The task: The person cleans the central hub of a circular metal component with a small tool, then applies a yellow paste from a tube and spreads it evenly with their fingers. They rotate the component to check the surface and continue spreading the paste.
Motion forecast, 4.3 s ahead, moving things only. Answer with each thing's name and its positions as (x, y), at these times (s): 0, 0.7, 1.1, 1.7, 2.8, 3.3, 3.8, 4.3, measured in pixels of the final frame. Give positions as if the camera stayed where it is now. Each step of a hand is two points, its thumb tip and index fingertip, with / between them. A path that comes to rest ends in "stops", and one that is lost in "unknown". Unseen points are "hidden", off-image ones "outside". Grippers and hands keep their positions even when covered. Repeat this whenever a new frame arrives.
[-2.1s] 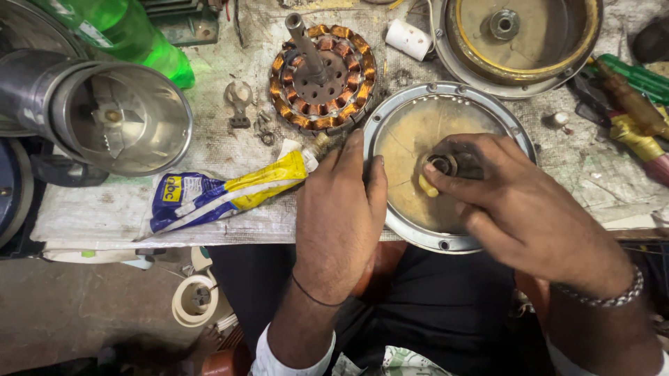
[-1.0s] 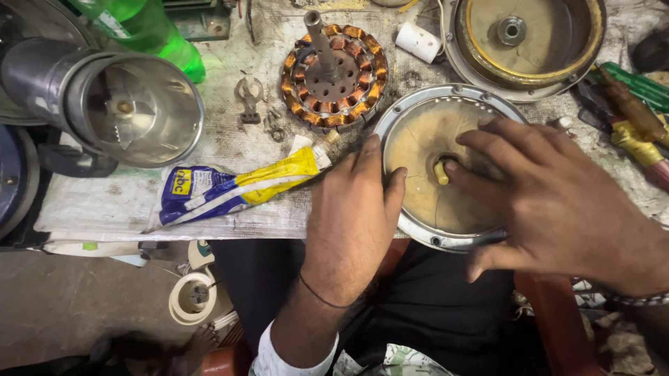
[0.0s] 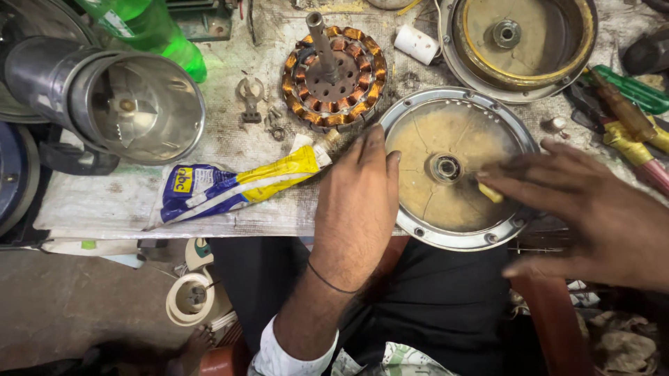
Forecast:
left hand: (398, 157)/(376, 127) (411, 183)/(372, 141) (407, 183)/(373, 138) (406, 179)/(376, 135) (410, 173)/(362, 124) (404, 175)/(379, 137) (401, 170)/(381, 136) (399, 165)/(383, 132)
right hand: (511, 277)/(485, 175) (474, 272)/(458, 153) (467, 291)/(455, 166) (481, 277)/(451, 159) (488, 300)/(471, 183) (481, 279)/(454, 160) (498, 298)/(456, 171) (494, 277)/(451, 165)

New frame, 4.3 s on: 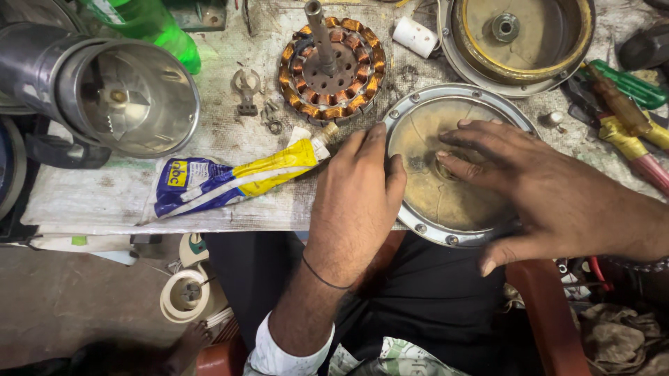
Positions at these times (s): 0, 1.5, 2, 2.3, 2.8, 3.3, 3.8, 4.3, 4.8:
left hand: (396, 159)/(380, 125) (406, 171)/(377, 134) (403, 170)/(379, 133) (402, 167)/(378, 130) (405, 172)/(379, 130) (414, 184)/(388, 126) (415, 187)/(386, 127) (419, 191)/(387, 127) (428, 202)/(388, 127)
right hand: (489, 271)/(447, 160) (478, 278)/(452, 159) (494, 262)/(460, 150) (493, 271)/(446, 169) (498, 245)/(466, 148) (484, 255)/(465, 144) (481, 257)/(468, 144) (491, 268)/(480, 143) (480, 263)/(473, 145)

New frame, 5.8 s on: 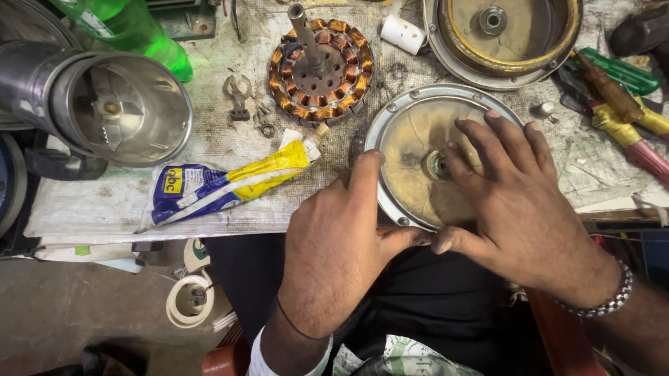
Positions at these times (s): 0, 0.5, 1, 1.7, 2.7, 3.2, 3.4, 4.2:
right hand: (432, 251)/(455, 154) (487, 253)/(465, 166) (466, 281)/(470, 165) (467, 268)/(472, 150) (455, 272)/(472, 156) (443, 267)/(469, 154) (455, 263)/(468, 156) (460, 237)/(450, 142)

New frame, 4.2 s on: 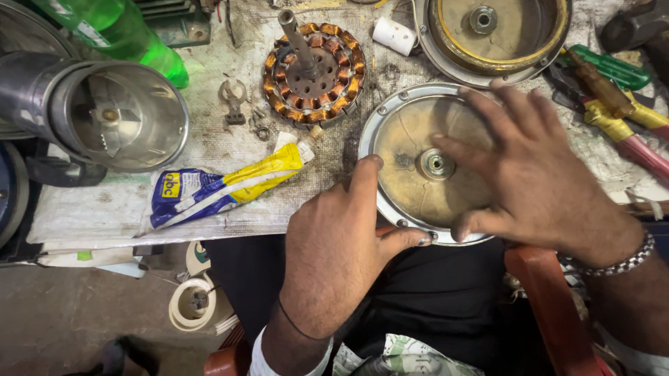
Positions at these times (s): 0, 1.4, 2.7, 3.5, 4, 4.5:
round metal fan cover with silver rim and cream back: (440, 164) (474, 155) (449, 143) (443, 143) (446, 148) (441, 145)
left hand: (422, 242)/(373, 171) (419, 193)/(428, 160) (390, 193)/(413, 179) (419, 197)/(450, 179) (430, 204)/(471, 184) (413, 199)/(450, 177)
right hand: (456, 235)/(445, 141) outside/(666, 146) (634, 307)/(519, 188) (469, 303)/(509, 194) (473, 263)/(537, 174) (520, 278)/(577, 152)

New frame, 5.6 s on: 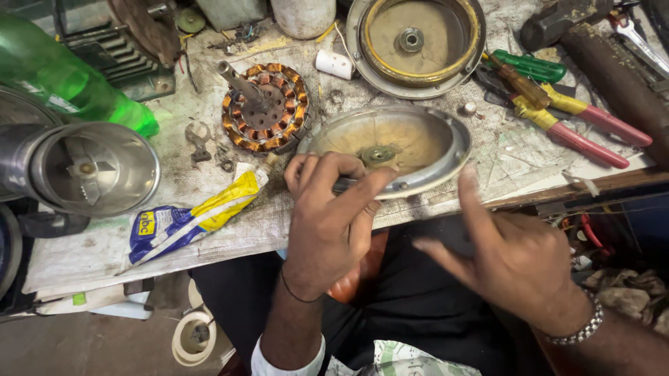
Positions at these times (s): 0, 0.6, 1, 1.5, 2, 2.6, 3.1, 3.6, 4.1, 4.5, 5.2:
round metal fan cover with silver rim and cream back: (387, 151) (359, 108) (356, 107) (362, 110) (381, 109) (376, 110) (377, 111) (387, 114) (386, 115) (431, 184) (396, 180)
left hand: (376, 198)/(391, 172) (308, 105)/(307, 82) (298, 103)/(303, 82) (307, 112)/(309, 97) (332, 110)/(329, 95) (318, 112)/(317, 89) (323, 114)/(318, 99) (336, 118)/(330, 98) (333, 119)/(328, 101) (413, 239)/(408, 219) (421, 253)/(432, 231)
right hand: (425, 245)/(470, 165) (397, 219)/(401, 157) (394, 201)/(378, 140) (409, 196)/(393, 146) (426, 154)/(406, 140) (428, 194)/(423, 159) (435, 162)/(405, 143) (442, 181)/(437, 159) (429, 216)/(414, 160) (497, 271)/(489, 178) (475, 282)/(424, 176)

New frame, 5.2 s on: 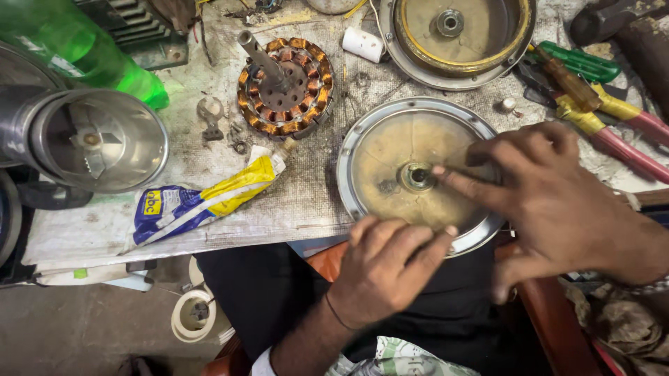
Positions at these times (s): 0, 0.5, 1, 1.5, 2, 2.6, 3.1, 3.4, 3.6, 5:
round metal fan cover with silver rim and cream back: (421, 178) (427, 174) (428, 174) (426, 164) stops
left hand: (441, 257)/(456, 236) (357, 200)/(318, 159) (389, 225)/(356, 158) (399, 233)/(350, 165) (400, 231)/(351, 162) (400, 228)/(352, 159) (398, 229)/(353, 160) (399, 229)/(354, 159) (399, 229)/(354, 160) (396, 233)/(345, 168)
right hand: (496, 293)/(451, 175) (488, 236)/(538, 140) (461, 253)/(483, 161) (448, 263)/(435, 158) (456, 267)/(423, 170) (470, 254)/(428, 161) (530, 253)/(444, 170) (487, 201)/(447, 156) (473, 212)/(440, 163) (459, 256)/(442, 168)

